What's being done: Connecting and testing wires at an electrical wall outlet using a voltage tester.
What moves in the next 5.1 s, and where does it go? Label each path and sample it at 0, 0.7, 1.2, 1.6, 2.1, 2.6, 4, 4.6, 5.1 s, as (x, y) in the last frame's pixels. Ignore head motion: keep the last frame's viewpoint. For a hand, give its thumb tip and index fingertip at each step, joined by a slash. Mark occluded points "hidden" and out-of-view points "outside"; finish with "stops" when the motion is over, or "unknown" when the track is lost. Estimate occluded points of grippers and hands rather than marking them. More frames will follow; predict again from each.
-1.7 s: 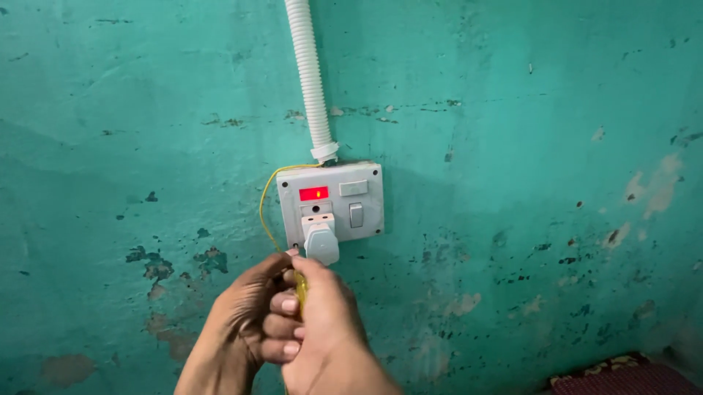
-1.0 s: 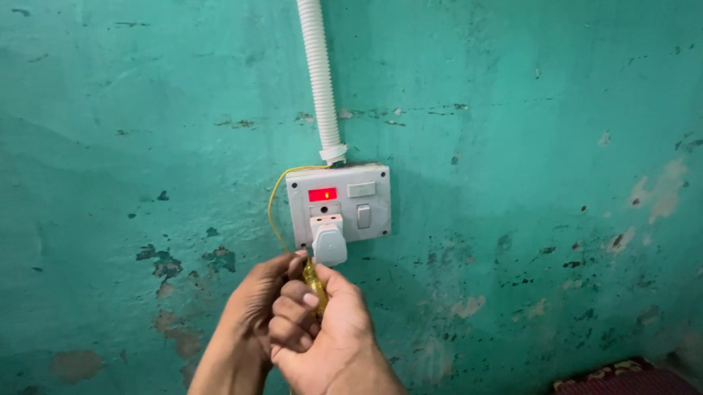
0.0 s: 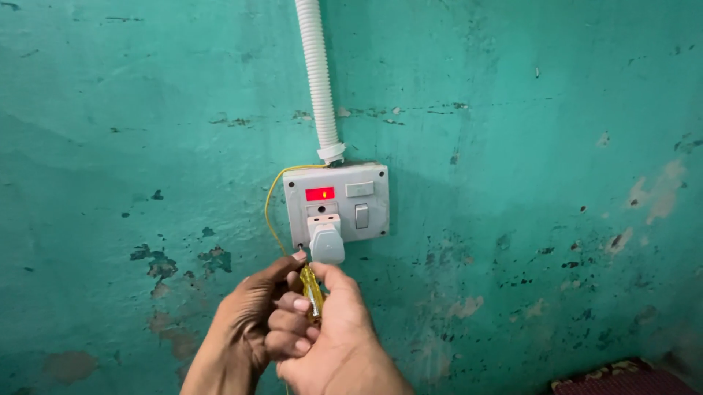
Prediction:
yellow voltage tester screwdriver: (311, 287) (303, 282) (309, 277) (304, 290) (304, 274) (318, 248) (434, 242) (443, 244) (422, 229)
left hand: (292, 255)/(289, 279) (293, 251)/(281, 276) (293, 249)/(294, 268) (290, 254)/(286, 282) (295, 251)/(303, 261) (301, 243)/(313, 255) (318, 218)/(311, 208) (306, 214)/(314, 210) (310, 212)/(311, 210)
right hand: (310, 266)/(300, 285) (306, 265)/(297, 283) (305, 267)/(303, 269) (299, 267)/(293, 284) (288, 276)/(303, 288) (321, 252)/(330, 256) (424, 242)/(427, 232) (434, 241)/(435, 229) (427, 233)/(425, 230)

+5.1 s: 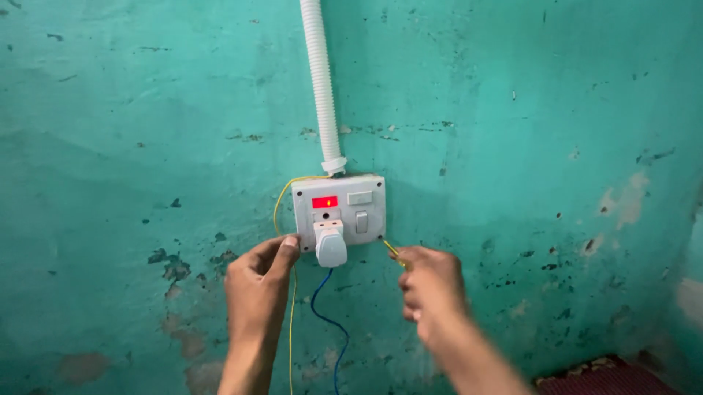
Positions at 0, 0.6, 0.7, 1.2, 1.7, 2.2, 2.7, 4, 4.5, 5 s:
left hand: (288, 239)/(290, 236) (287, 236)/(286, 237) (290, 237)/(289, 238) (291, 242)/(289, 242) (299, 243)/(297, 243) (299, 248)/(303, 247) (295, 246)/(297, 244) (295, 247)/(297, 247) (302, 248)/(297, 248) (304, 249)/(299, 247)
right hand: (400, 257)/(398, 254) (403, 246)/(396, 252) (408, 248)/(397, 253) (387, 250)/(396, 259) (396, 258)/(408, 261) (397, 258)/(410, 258) (394, 250)/(401, 255) (395, 252)/(397, 253) (393, 259)/(401, 264) (401, 244)/(398, 258)

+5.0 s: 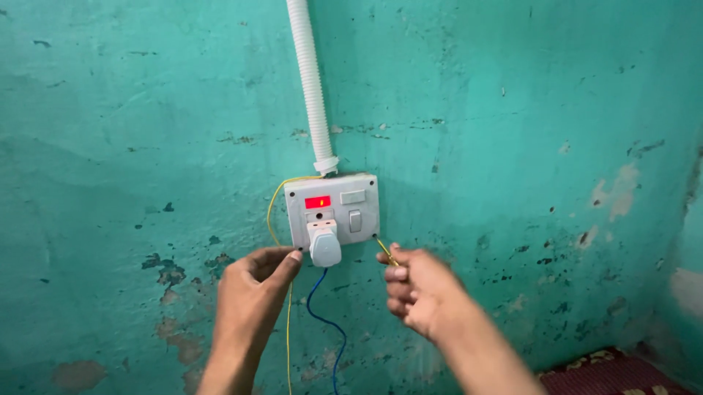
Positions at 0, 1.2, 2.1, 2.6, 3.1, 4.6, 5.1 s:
yellow voltage tester screwdriver: (392, 259) (390, 245) (384, 246) (389, 250) (399, 259) (398, 260) (408, 215)
left hand: (294, 255)/(290, 252) (292, 260)/(286, 257) (292, 261)/(292, 255) (295, 257)/(292, 252) (293, 259)/(291, 252) (295, 261)/(290, 249) (310, 268)/(301, 248)
right hand: (392, 246)/(390, 259) (390, 245)/(400, 251) (385, 254)/(391, 259) (388, 254)/(394, 258) (394, 249)/(387, 256) (395, 248)/(384, 254) (417, 210)/(401, 215)

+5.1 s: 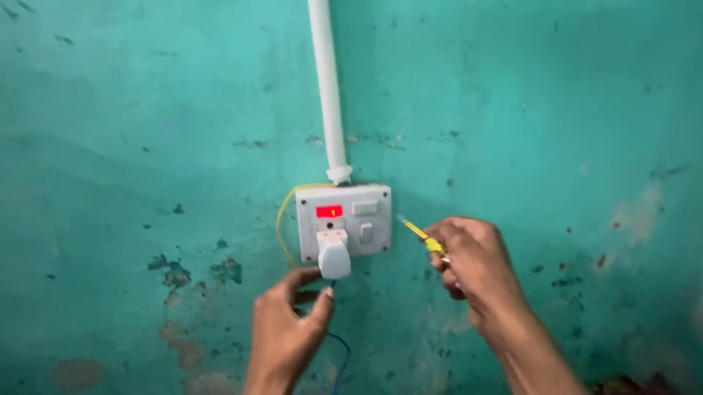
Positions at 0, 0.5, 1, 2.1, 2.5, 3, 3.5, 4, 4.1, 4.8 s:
yellow voltage tester screwdriver: (428, 240) (428, 209) (434, 220) (416, 222) (411, 213) (393, 220) (371, 227) (346, 236) (346, 235) (335, 215)
left hand: (325, 290)/(316, 268) (331, 265)/(314, 234) (337, 280)/(325, 231) (344, 288)/(337, 239) (346, 283)/(338, 239) (344, 294)/(330, 245) (335, 269)/(314, 229) (312, 277)/(295, 237) (311, 278)/(294, 238) (295, 278)/(281, 237)
right hand: (438, 235)/(421, 239) (413, 206)/(419, 193) (416, 206)/(424, 207) (407, 225)/(412, 214) (419, 214)/(417, 217) (416, 218)/(418, 215) (407, 208)/(405, 219) (338, 242)/(337, 222) (337, 239)/(337, 222) (338, 220)/(333, 209)

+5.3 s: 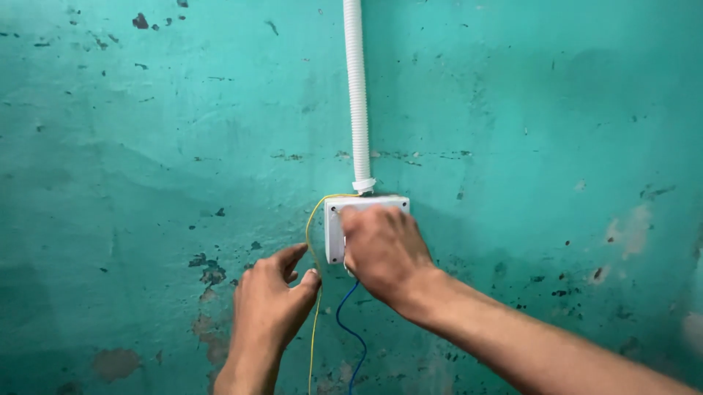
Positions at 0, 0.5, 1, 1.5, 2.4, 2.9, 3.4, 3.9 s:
left hand: (312, 274)/(299, 245) (312, 277)/(300, 249) (311, 279)/(298, 253) (315, 285)/(300, 258) (317, 284)/(298, 261) (313, 286)/(298, 261) stops
right hand: (350, 237)/(351, 234) (345, 227)/(351, 216) (347, 223)/(347, 221) (356, 230)/(351, 225) (350, 230)/(344, 223) (356, 224)/(349, 212) (354, 226)/(348, 216) (355, 230)/(346, 225)

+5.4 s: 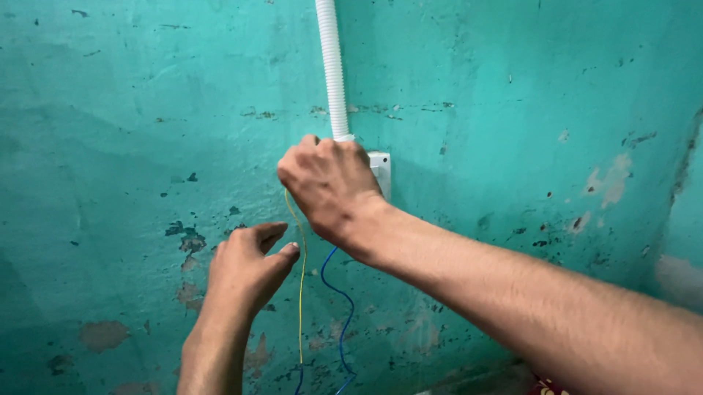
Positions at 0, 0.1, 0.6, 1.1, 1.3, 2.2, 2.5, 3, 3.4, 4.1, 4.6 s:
yellow voltage tester screwdriver: hidden hidden hidden hidden hidden (333, 180) (350, 210) (371, 227) (367, 220) (373, 237) (369, 250)
left hand: (292, 247)/(275, 225) (292, 248)/(276, 227) (291, 248)/(273, 228) (291, 249)/(274, 228) (289, 251)/(273, 227) (300, 237)/(283, 215) (304, 240)/(286, 213) (326, 229)/(303, 191) (322, 235)/(291, 191) (312, 246)/(286, 201) (322, 233)/(294, 201)
right hand: (323, 176)/(316, 169) (321, 173)/(316, 173) (312, 179)/(310, 182) (300, 174)/(304, 182) (307, 175)/(310, 182) (310, 206)/(344, 194) (327, 214)/(351, 220) (359, 222)/(364, 184) (358, 222)/(357, 177) (363, 232)/(366, 205) (350, 241)/(355, 222)

